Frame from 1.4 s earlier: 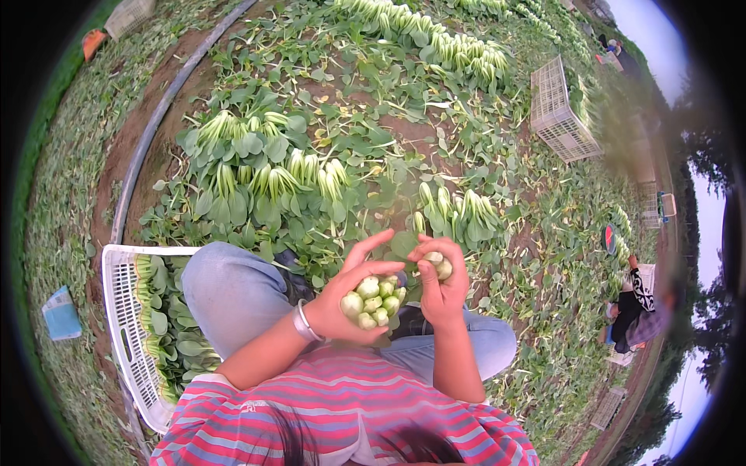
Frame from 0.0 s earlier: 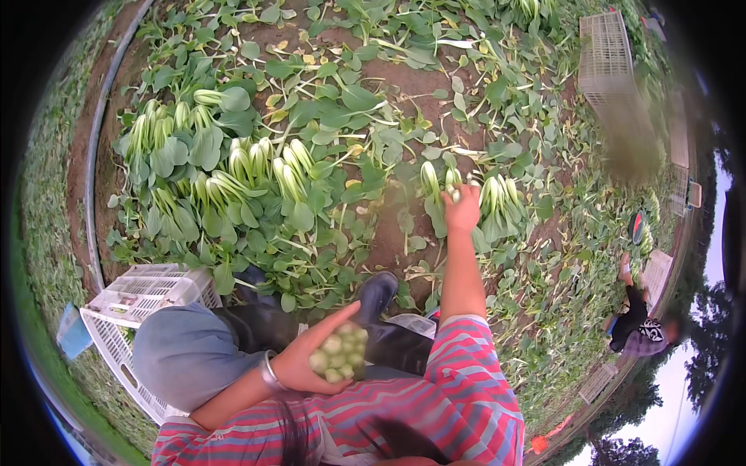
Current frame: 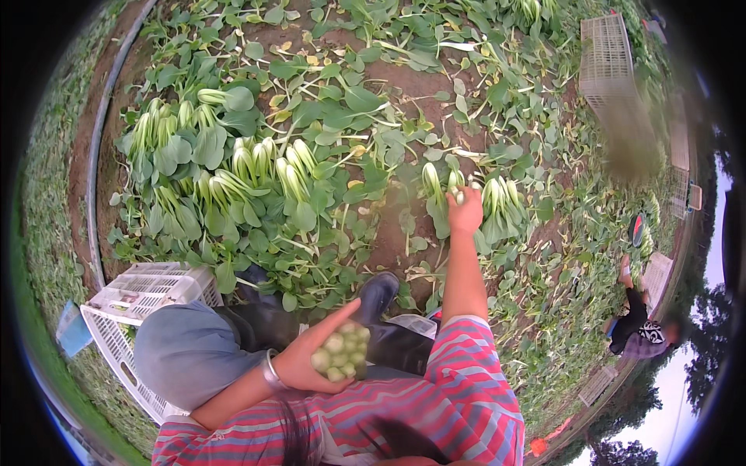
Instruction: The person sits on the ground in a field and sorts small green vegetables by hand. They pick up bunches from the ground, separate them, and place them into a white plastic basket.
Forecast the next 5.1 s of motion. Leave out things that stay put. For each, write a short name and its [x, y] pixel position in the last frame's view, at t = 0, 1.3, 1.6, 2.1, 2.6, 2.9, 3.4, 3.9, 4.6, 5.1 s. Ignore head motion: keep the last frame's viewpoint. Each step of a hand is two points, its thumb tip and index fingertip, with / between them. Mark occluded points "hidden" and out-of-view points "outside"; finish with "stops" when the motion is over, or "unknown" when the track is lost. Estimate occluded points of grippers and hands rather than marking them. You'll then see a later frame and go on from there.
large bunch of bok choy: [342, 352] hidden outside [172, 441] [162, 425] [167, 443] outside outside outside outside

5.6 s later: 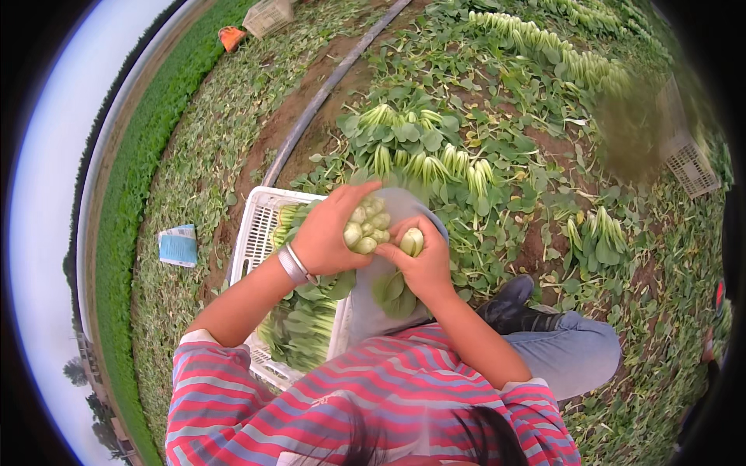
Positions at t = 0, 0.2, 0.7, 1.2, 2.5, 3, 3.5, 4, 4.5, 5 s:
large bunch of bok choy: [367, 225] [358, 231] [368, 228] [379, 252] [442, 221] [467, 259] [438, 259] [437, 254] [434, 267] [414, 274]
red rubber band: hidden hidden hidden hidden [567, 325] [510, 188] [482, 219] [455, 250] [424, 280] [403, 284]
left hand: [367, 252]/[377, 183] [368, 254]/[356, 186] [367, 274]/[390, 175] [404, 262]/[400, 195] [436, 242]/[452, 176] [461, 277]/[489, 203] [446, 278]/[465, 200] [445, 279]/[451, 184] [450, 298]/[439, 195] [413, 246]/[435, 229]
right hand: [382, 242]/[401, 238] [406, 250]/[397, 246] [366, 260]/[391, 247] [372, 261]/[393, 206] [568, 324]/[569, 325] [525, 210]/[519, 189] [495, 237]/[511, 234] [499, 247]/[474, 279] [452, 291]/[456, 287] [443, 227]/[440, 217]

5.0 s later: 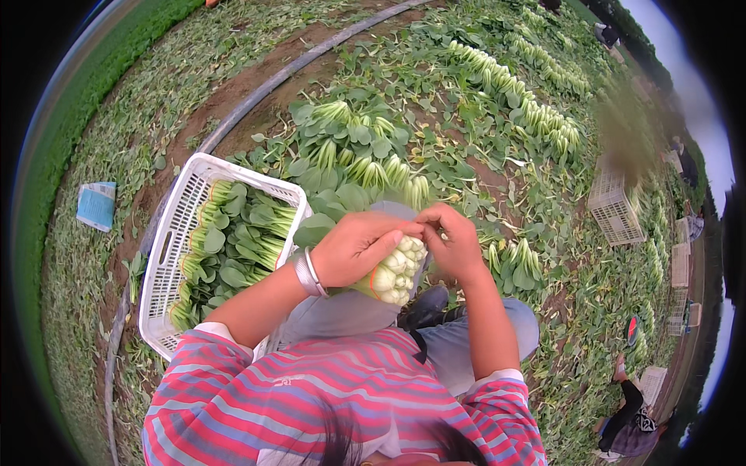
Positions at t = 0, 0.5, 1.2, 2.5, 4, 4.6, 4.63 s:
large bunch of bok choy: [393, 268] [299, 253] [246, 203] [256, 185] hidden hidden hidden
red rubber band: [373, 277] [289, 267] [248, 200] hidden hidden hidden hidden
small bunch of bok choy: hidden hidden hidden hidden [481, 224] [527, 232] [530, 231]
left hand: [400, 239]/[420, 228] [303, 281]/[287, 202] [252, 217]/[231, 190] [238, 175]/[246, 163] [492, 233]/[487, 230] [536, 246]/[534, 231] [538, 247]/[536, 231]
right hand: [418, 230]/[419, 219] [434, 244]/[430, 243] [474, 266]/[470, 266] [528, 275]/[526, 272] [536, 251]/[545, 252] [529, 240]/[534, 235] [530, 239]/[535, 234]

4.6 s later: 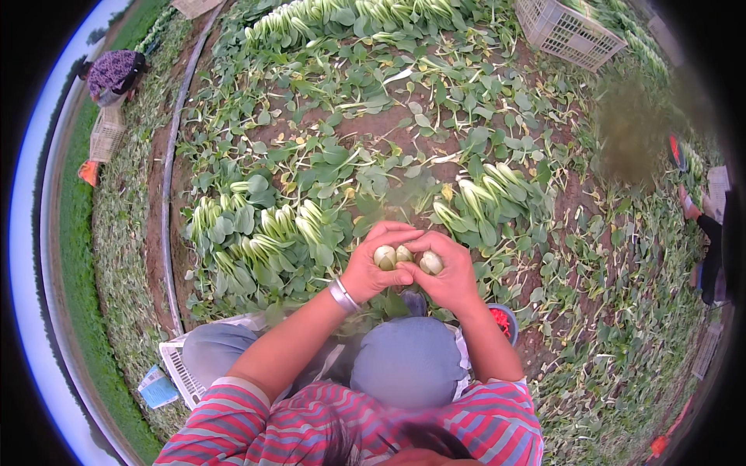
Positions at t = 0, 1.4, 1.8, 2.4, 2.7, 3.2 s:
small bunch of bok choy: [394, 256] [360, 242] [384, 240] [401, 255] [340, 318] [292, 293]
left hand: [415, 282]/[417, 230] [380, 260]/[379, 243] [398, 257]/[408, 227] [419, 279]/[433, 237] [368, 346]/[375, 290] [326, 321]/[306, 225]
right hand: [403, 266]/[410, 250] [486, 183]/[492, 173] [500, 163]/[510, 157] [427, 231]/[435, 204] [364, 296]/[368, 265] [303, 356]/[306, 247]

